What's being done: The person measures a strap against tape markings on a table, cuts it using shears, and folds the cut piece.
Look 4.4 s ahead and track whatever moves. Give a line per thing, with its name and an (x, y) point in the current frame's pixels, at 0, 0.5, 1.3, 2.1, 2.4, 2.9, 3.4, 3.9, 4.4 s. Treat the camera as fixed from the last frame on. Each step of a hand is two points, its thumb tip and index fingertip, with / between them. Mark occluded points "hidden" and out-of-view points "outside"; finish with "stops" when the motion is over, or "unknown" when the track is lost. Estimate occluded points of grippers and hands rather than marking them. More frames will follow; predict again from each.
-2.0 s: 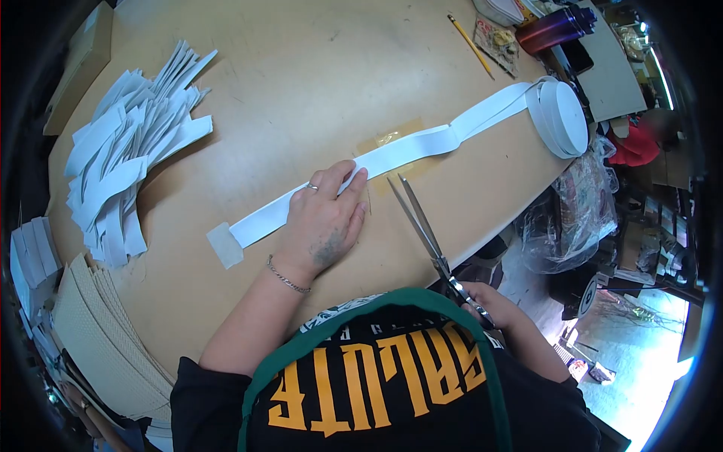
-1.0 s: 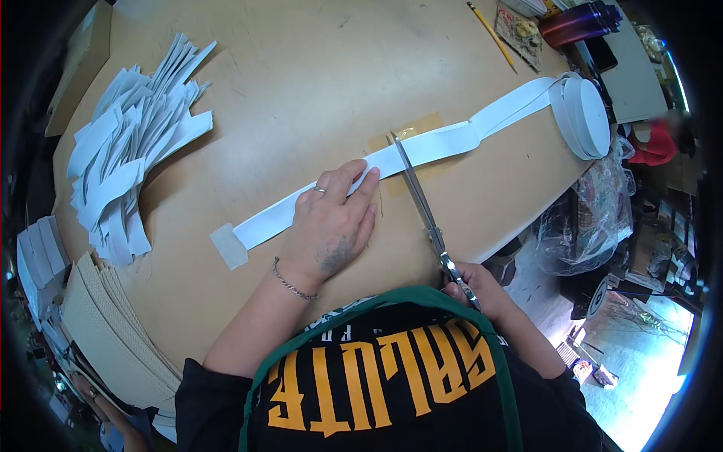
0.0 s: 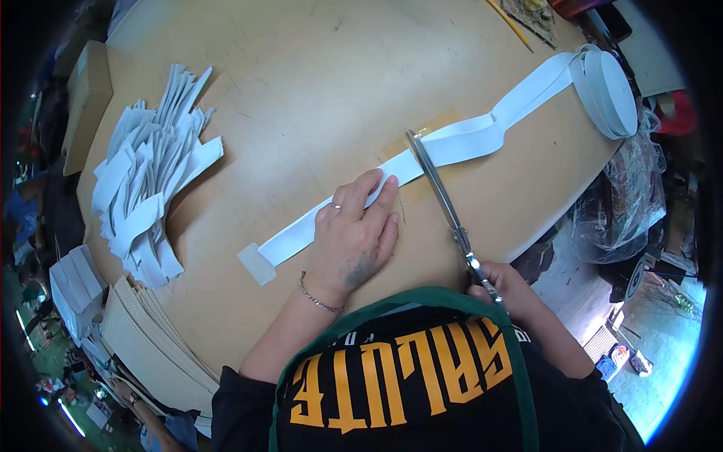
large metal shears: (460, 235) (482, 13) outside stops
long white strap on a roll: (463, 140) (495, 131) (503, 118) (553, 118) (531, 111) (551, 106) (492, 111) (417, 180) (462, 167)
short white strap piece: hidden (323, 238) (319, 249) (104, 229) (110, 243) hidden hidden hidden hidden
left hand: (387, 219)/(393, 180) (396, 219)/(412, 181) (367, 220)/(377, 191) (103, 240)/(92, 240) (352, 208)/(314, 162) (458, 179)/(447, 176) (371, 237)/(369, 234) (316, 303)/(316, 297) (305, 321)/(304, 318)
right hand: (467, 293)/(470, 294) (486, 58)/(516, 76) (413, 177)/(399, 157) (466, 193)/(451, 145) (449, 176)/(432, 139) (482, 157)/(480, 114) (591, 110)/(603, 83) (621, 136)/(614, 96) (558, 107)/(591, 82)

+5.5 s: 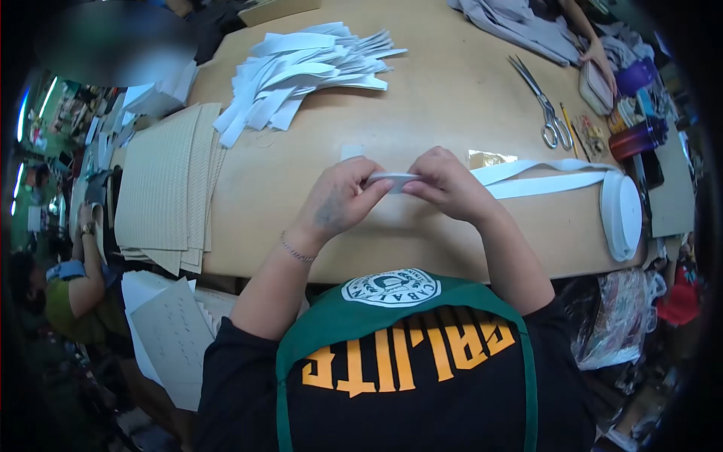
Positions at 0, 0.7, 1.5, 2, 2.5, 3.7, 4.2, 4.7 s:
long white strap on a roll: (514, 179) (514, 170) (519, 170) (474, 161) (474, 174) (483, 173) (483, 172) (484, 167)
left hand: (387, 185)/(380, 185) (386, 144)/(398, 168) (391, 149)/(393, 148) (360, 141)/(364, 139) (381, 171)/(380, 177) (385, 172)/(384, 166) (380, 169)/(383, 164) (344, 159)/(343, 149)
right hand: (404, 188)/(412, 183) (410, 159)/(414, 152) (414, 158)/(419, 149) (488, 170)/(498, 164) (518, 170)/(528, 162) (389, 183)/(390, 164) (387, 179)/(385, 162) (383, 172)/(381, 158)

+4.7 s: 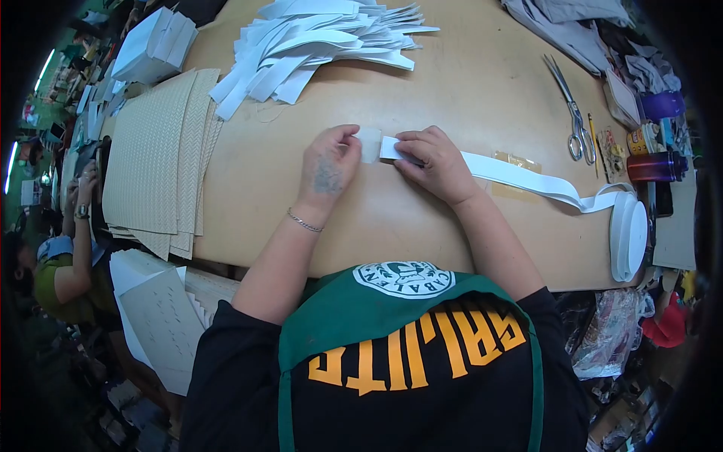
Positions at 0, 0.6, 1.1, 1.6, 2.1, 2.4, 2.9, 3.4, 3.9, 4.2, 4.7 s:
long white strap on a roll: (514, 175) (502, 171) (497, 164) (494, 163) (493, 163) (493, 162) (493, 164) (493, 163) (493, 164) stops
left hand: (359, 143)/(358, 131) (370, 161)/(371, 154) (373, 164)/(374, 157) (370, 163)/(373, 157) (370, 168)/(373, 162) (370, 168)/(375, 160) (372, 165)/(374, 154) (373, 164)/(374, 154) (372, 165)/(373, 158) (370, 170)/(373, 165) (376, 168)/(381, 153)
right hand: (402, 164)/(402, 148) (398, 162)/(397, 149) (400, 159)/(390, 145) (396, 158)/(390, 145) (395, 157)/(388, 143) (396, 158)/(388, 145) stops

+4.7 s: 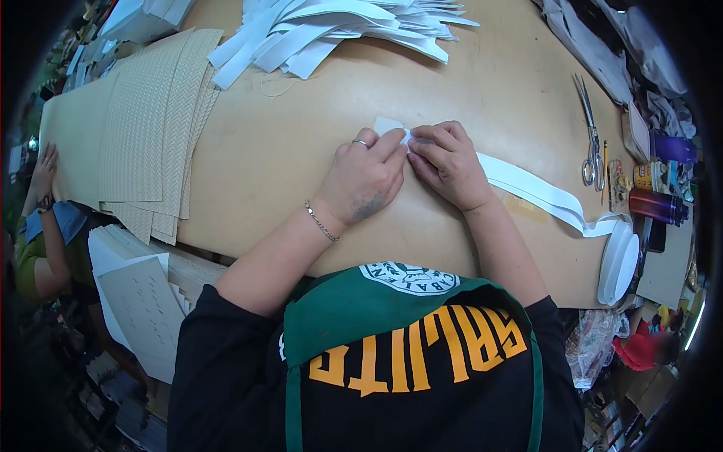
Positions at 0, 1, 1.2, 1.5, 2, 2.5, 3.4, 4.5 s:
large metal shears: (592, 132) (592, 132) (592, 132) (592, 132) (592, 132) (592, 132) (590, 134) (515, 292)
long white strap on a roll: (525, 185) (519, 184) (517, 183) (521, 185) (533, 191) (538, 195) (547, 200) (550, 200)
left hand: (395, 166)/(402, 151) (409, 166)/(425, 153) (418, 169)/(456, 152) (426, 171)/(463, 164) (424, 170)/(461, 165) (459, 193)/(484, 169) (456, 198)/(484, 170) (462, 195)/(490, 177)
right hand: (416, 158)/(414, 147) (525, 200)/(526, 191) (524, 201)/(524, 192) (525, 210)/(526, 195) (483, 207)/(499, 185) (486, 205)/(497, 183) (589, 173)/(592, 169) (494, 329)/(484, 334)

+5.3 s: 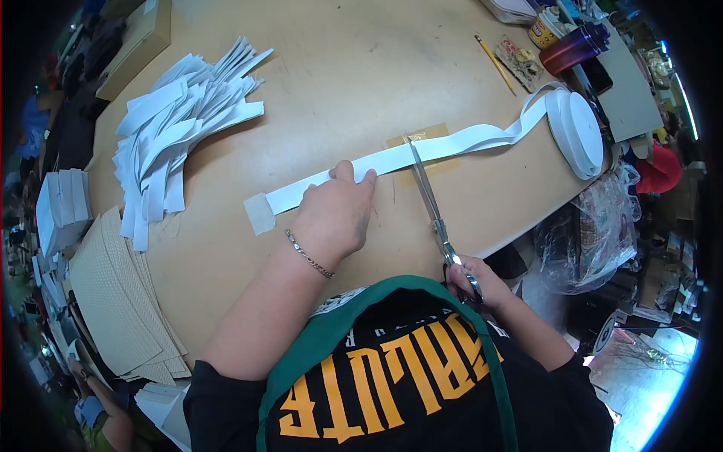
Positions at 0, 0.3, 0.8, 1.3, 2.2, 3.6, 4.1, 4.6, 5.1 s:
large metal shears: (439, 228) (436, 220) (436, 218) (441, 218) (446, 214) (464, 47) stops
long white strap on a roll: (435, 147) (435, 147) (435, 148) (436, 148) (447, 147) (487, 131) (487, 131) (487, 131) (512, 134)
short white strap piece: hidden hidden hidden hidden (380, 168) (394, 161) (346, 182) (289, 255) (165, 100)
right hand: (445, 266)/(448, 283) (439, 258)/(443, 276) (438, 256)/(445, 278) (440, 254)/(445, 280) (447, 254)/(450, 280) (425, 190)/(418, 169) (403, 170)/(399, 150) (394, 215)/(397, 206) (438, 122)/(438, 105)

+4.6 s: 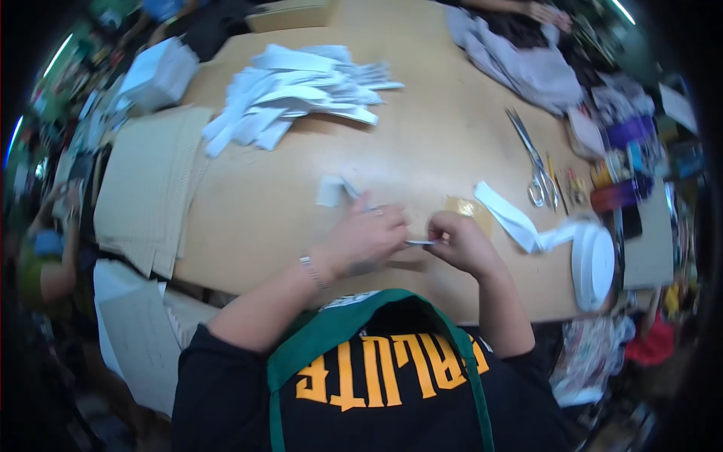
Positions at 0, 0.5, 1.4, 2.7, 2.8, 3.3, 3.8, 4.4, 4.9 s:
long white strap on a roll: (522, 228) (539, 237) (524, 229) (472, 236) (474, 230) (518, 230) (493, 234) stops
short white strap piece: (367, 209) (324, 66) (407, 73) hidden hidden hidden hidden hidden hidden
left hand: (401, 247)/(397, 235) (304, 80)/(298, 71) (477, 230)/(472, 229) (364, 217)/(358, 220) (365, 211)/(359, 217) (372, 213)/(371, 209) (382, 205)/(385, 207) (391, 205)/(391, 207) (379, 197)/(383, 205)
right hand: (430, 245)/(436, 239) (490, 202)/(495, 190) (579, 239)/(603, 233) (487, 247)/(495, 241) (526, 250)/(532, 245) (446, 217)/(449, 193) (404, 208)/(406, 208) (412, 212)/(413, 209) (392, 201)/(395, 194)

